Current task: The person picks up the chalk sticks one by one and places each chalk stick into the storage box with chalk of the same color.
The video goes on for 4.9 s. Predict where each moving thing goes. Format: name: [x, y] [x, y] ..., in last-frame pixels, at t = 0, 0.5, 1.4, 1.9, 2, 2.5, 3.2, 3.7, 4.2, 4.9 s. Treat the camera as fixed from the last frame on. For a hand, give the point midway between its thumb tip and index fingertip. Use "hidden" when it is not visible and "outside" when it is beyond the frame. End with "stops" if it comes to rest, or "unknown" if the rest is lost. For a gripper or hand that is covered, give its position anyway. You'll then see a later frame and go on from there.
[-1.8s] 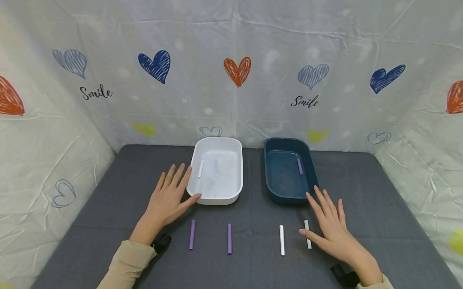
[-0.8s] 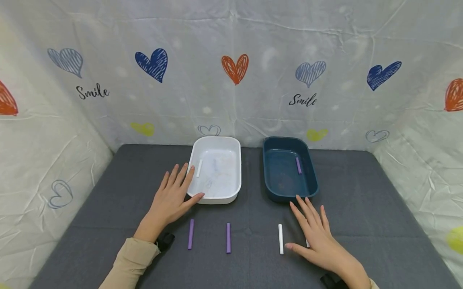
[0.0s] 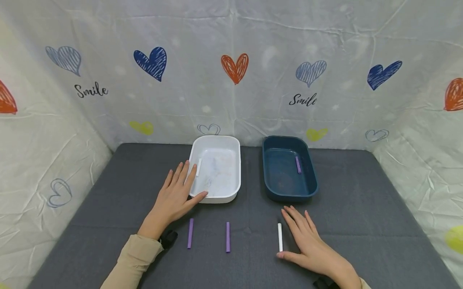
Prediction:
white chalk stick: [280, 238] [280, 238] [277, 236] [271, 233] [271, 232] [262, 225] [248, 212] [242, 202] [233, 197] [224, 183]
right hand: [264, 228] [262, 233] [258, 231] [252, 230] [251, 229] [244, 221] [231, 210] [225, 201] [217, 195] [209, 181]

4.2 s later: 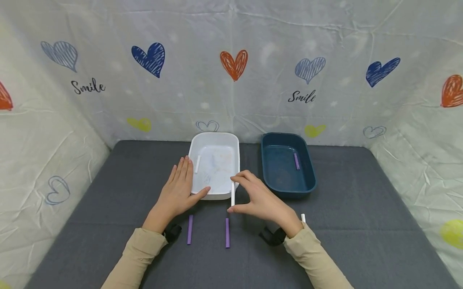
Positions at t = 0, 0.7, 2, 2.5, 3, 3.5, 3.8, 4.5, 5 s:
white chalk stick: [233, 193] [224, 180] [218, 163] [217, 157] [216, 158] [215, 160] [214, 162] stops
right hand: [216, 192] [208, 178] [203, 163] [202, 156] [201, 158] [200, 162] [200, 164] [198, 164] [198, 157]

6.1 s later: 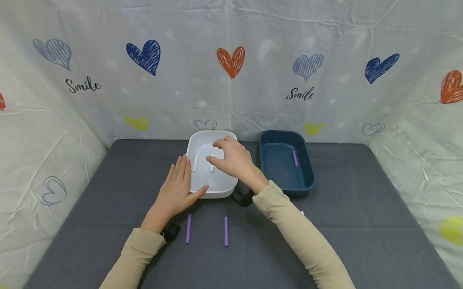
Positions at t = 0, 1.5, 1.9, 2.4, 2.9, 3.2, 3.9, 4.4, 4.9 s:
white chalk stick: [302, 213] [302, 213] [302, 213] [302, 213] [302, 213] [302, 213] [302, 213] [300, 225] [299, 222]
right hand: [198, 152] [225, 187] [239, 199] [256, 209] [277, 209] [284, 210] [286, 223] stops

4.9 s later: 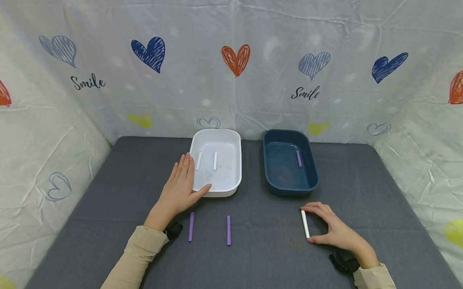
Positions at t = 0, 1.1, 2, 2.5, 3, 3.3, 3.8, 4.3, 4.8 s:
white chalk stick: [305, 224] [298, 224] [281, 221] [271, 216] [262, 212] [258, 206] [251, 191] [243, 175] [236, 163]
right hand: [287, 220] [280, 219] [264, 216] [254, 212] [246, 208] [242, 202] [236, 189] [228, 173] [221, 162]

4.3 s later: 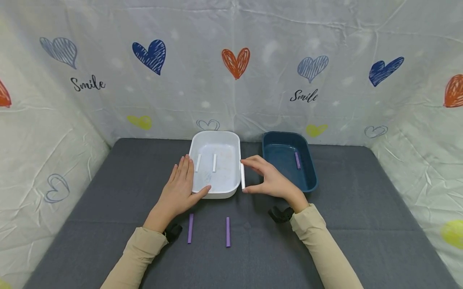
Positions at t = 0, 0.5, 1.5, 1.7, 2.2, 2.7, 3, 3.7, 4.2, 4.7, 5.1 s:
white chalk stick: [243, 176] [235, 164] [228, 157] hidden hidden hidden hidden hidden [229, 163] stops
right hand: [227, 174] [221, 163] [214, 162] [213, 158] [214, 161] [216, 163] [215, 164] [215, 161] [215, 154] [219, 145] [232, 140]

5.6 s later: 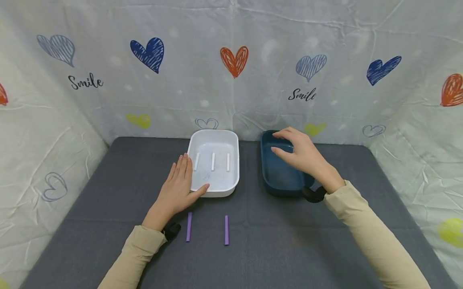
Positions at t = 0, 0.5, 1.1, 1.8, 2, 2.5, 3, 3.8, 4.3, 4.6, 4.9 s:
right hand: [257, 143] [280, 154] [286, 176] [285, 181] stops

